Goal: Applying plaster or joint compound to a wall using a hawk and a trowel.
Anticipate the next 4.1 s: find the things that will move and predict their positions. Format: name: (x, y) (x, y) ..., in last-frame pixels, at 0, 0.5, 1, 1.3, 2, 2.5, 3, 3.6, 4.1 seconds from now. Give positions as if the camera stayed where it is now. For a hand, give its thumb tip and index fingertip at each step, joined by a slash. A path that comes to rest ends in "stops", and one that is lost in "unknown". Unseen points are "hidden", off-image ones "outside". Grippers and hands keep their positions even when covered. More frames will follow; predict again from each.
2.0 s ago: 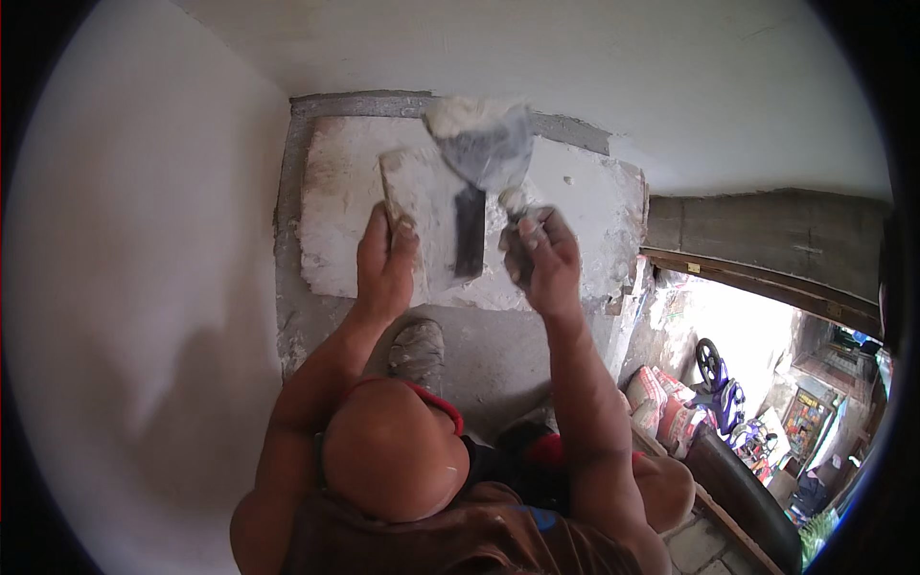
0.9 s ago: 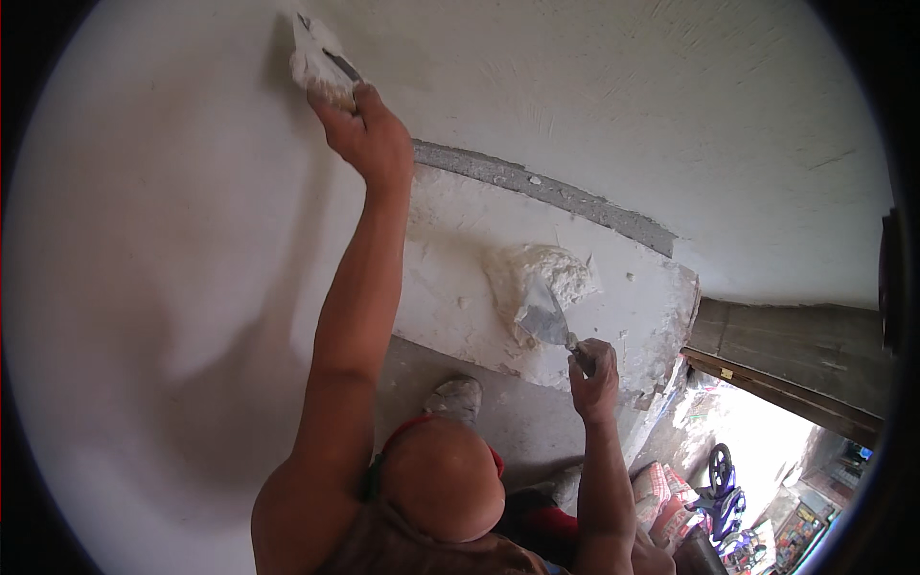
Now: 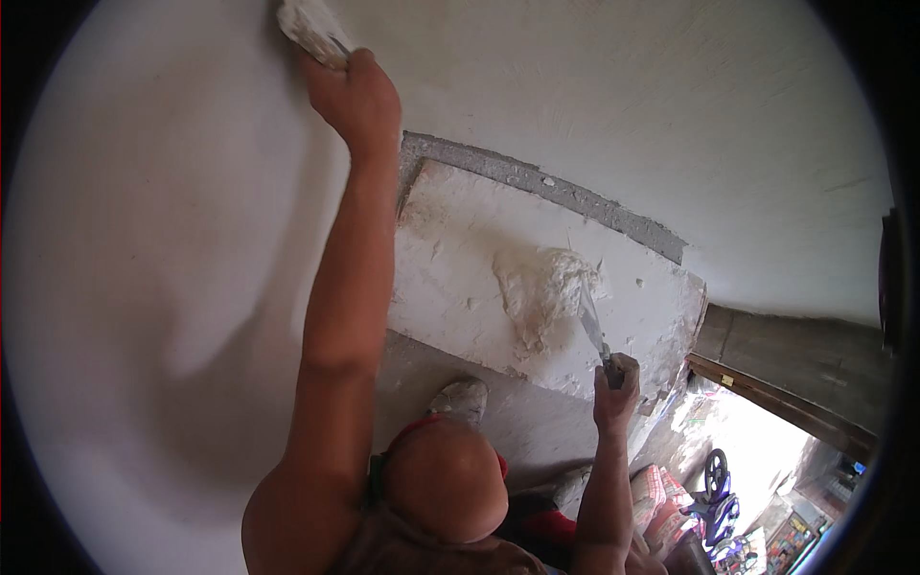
rectangular plastering blade: (313, 29) (444, 96) (382, 83) (366, 85) (530, 118) (624, 81) (787, 206) (287, 19) (392, 144)
wide putty knife with blue handle: (594, 328) (578, 323) (594, 333) (598, 331) (598, 344) (799, 330) (843, 391) (688, 169) (545, 204)
left hand: (361, 56)/(324, 32) (470, 123)/(448, 72) (419, 111)/(378, 85) (441, 111)/(398, 89) (545, 163)/(524, 108) (620, 142)/(621, 122) (805, 201)/(766, 151) (181, 37)/(208, 43) (341, 154)/(336, 124)
right hand: (599, 371)/(611, 359) (591, 366)/(603, 351) (597, 376)/(609, 364) (604, 386)/(617, 373) (592, 370)/(604, 358) (748, 398)/(762, 391) (798, 440)/(794, 437) (699, 286)/(712, 247) (604, 288)/(604, 282)

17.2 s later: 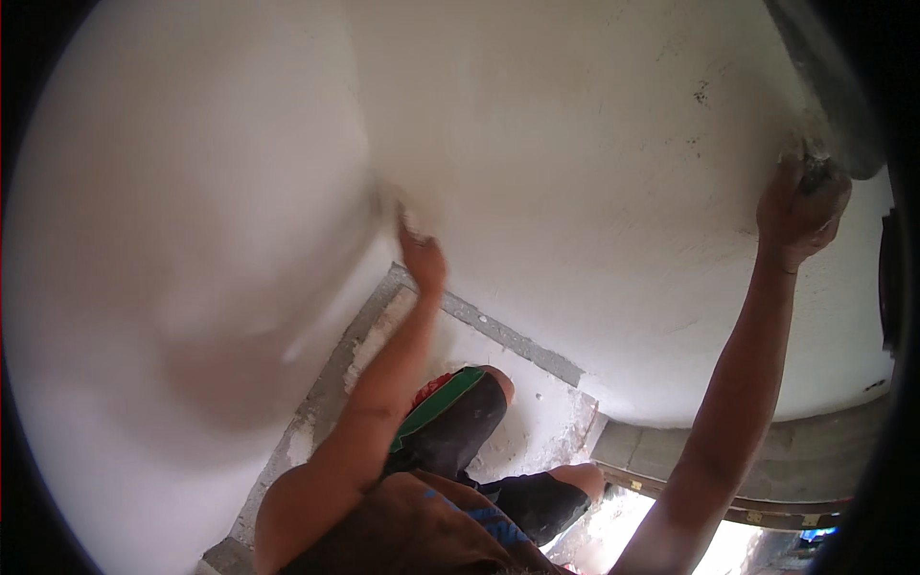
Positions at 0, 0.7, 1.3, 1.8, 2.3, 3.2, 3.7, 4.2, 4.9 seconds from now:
rectangular plastering blade: (407, 216) (379, 187) (509, 108) (473, 296) (446, 312) (471, 370) (471, 350) (466, 357) (459, 358)
wide putty knife with blue handle: (831, 101) (821, 120) (778, 335) (588, 364) (485, 379) (509, 393) (518, 405) (542, 434) (499, 416)
left hand: (435, 249)/(408, 212) (401, 217)/(380, 190) (504, 125)/(558, 97) (470, 308)/(474, 280) (427, 299)/(433, 286) (458, 332)/(466, 335) (450, 314)/(457, 314) (453, 319)/(459, 324) (449, 325)/(455, 328)
right hand: (791, 138)/(820, 154) (789, 140)/(815, 143) (737, 361)/(754, 349) (562, 398)/(563, 399) (503, 414)/(490, 423) (531, 425)/(539, 409) (535, 431)/(530, 418) (560, 447)/(560, 448) (513, 443)/(512, 448)

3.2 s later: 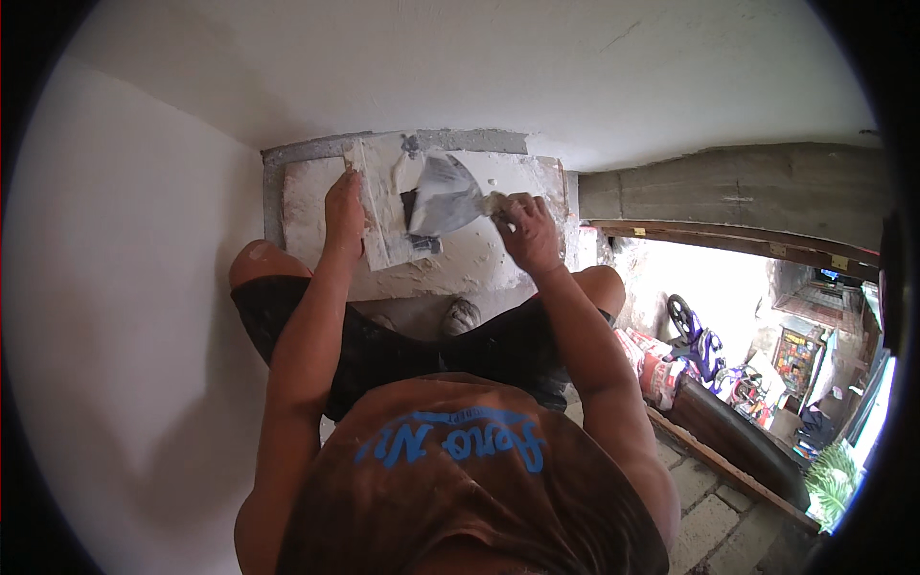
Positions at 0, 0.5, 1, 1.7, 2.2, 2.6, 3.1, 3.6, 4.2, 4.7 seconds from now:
rectangular plastering blade: (395, 201) (381, 182) (380, 193) (374, 198) (401, 198) (406, 202) (368, 192) (366, 195) (365, 199) (396, 190)
wide putty knife with blue handle: (453, 200) (474, 205) (519, 221) (464, 227) (512, 180) (475, 199) (477, 196) (515, 216) (499, 217) (472, 227)
left hand: (353, 173)/(367, 170) (333, 161)/(344, 156) (337, 165)/(350, 164) (339, 172)/(350, 171) (367, 167)/(379, 168) (369, 174)/(387, 172) (325, 171)/(339, 166) (325, 172)/(339, 167) (331, 173)/(342, 171) (363, 163)/(388, 164)
right hand: (499, 221)/(497, 200) (508, 223)/(495, 212) (545, 227)/(545, 227) (496, 246)/(498, 252) (541, 230)/(539, 217) (511, 234)/(512, 219) (491, 220)/(494, 213) (537, 230)/(542, 235) (539, 236)/(531, 239) (511, 263)/(516, 240)

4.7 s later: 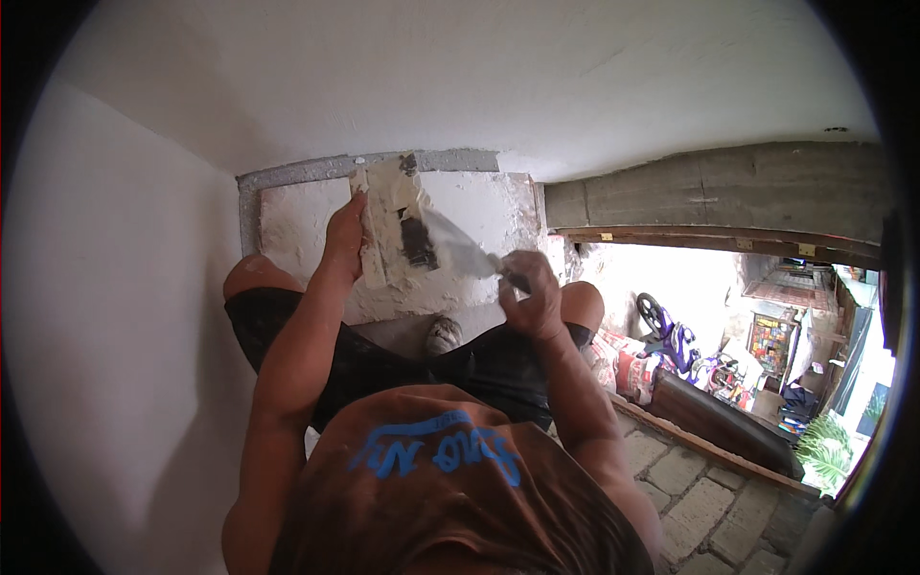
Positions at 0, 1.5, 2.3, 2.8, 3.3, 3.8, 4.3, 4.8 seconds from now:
rectangular plastering blade: (394, 218) (381, 231) outside hidden hidden hidden hidden hidden
wide putty knife with blue handle: (470, 252) (472, 218) (442, 219) (419, 209) (434, 222) (410, 225) (420, 222) (417, 231)
left hand: (363, 193)/(384, 194) (346, 214)/(374, 200) unknown
right hand: (506, 281)/(511, 261) (490, 259)/(497, 249) (466, 248)/(472, 236) (452, 239)/(454, 225) (462, 252)/(465, 238) (448, 255)/(448, 235) stops

